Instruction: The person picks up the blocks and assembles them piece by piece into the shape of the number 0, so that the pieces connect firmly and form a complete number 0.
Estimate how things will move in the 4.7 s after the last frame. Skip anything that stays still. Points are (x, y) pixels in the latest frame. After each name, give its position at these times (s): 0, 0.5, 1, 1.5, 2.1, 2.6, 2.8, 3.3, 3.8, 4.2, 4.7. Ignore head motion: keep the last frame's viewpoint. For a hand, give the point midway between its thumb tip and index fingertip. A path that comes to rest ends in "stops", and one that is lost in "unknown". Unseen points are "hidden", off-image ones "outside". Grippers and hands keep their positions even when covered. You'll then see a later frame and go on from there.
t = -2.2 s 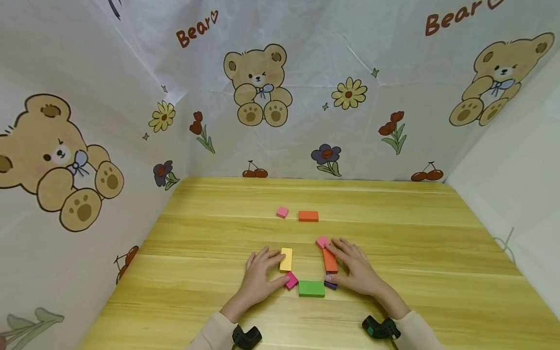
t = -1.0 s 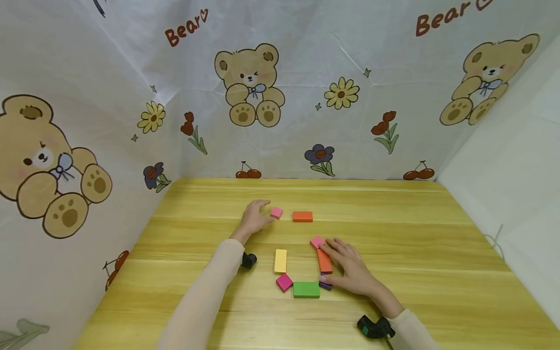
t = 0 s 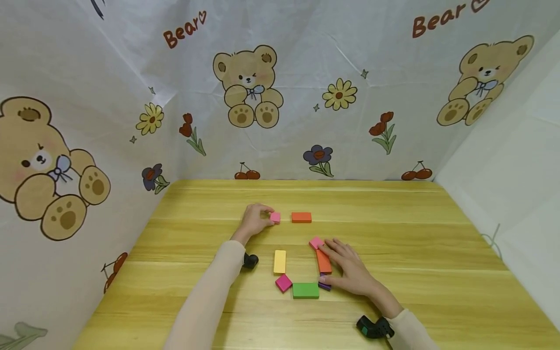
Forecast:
small pink square block: (275, 218) (281, 233) (283, 241) stops
left hand: (278, 218) (284, 233) (287, 242) (287, 244) (287, 243) (281, 236) (282, 240) (288, 260) (289, 262) unknown

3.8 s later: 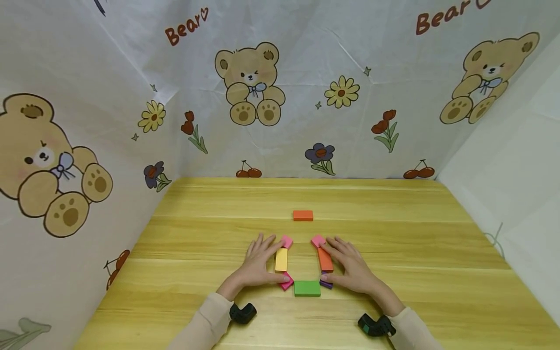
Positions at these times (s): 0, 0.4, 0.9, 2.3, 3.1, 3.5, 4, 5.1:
orange rectangular block: (303, 215) (303, 215) (303, 215) (303, 215) (303, 217) (302, 225) (301, 232) (302, 235)

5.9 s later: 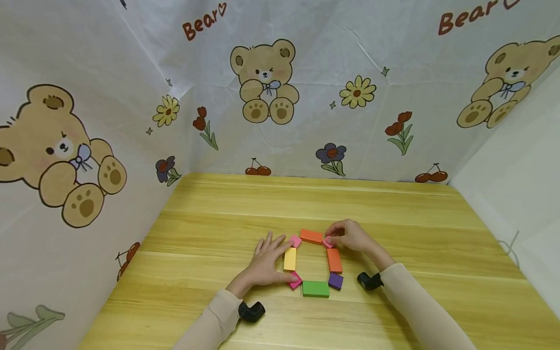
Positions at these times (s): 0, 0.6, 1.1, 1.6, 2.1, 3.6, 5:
right hand: (330, 240) (320, 236) (319, 237) (334, 238) (333, 238) (320, 237) (323, 236)

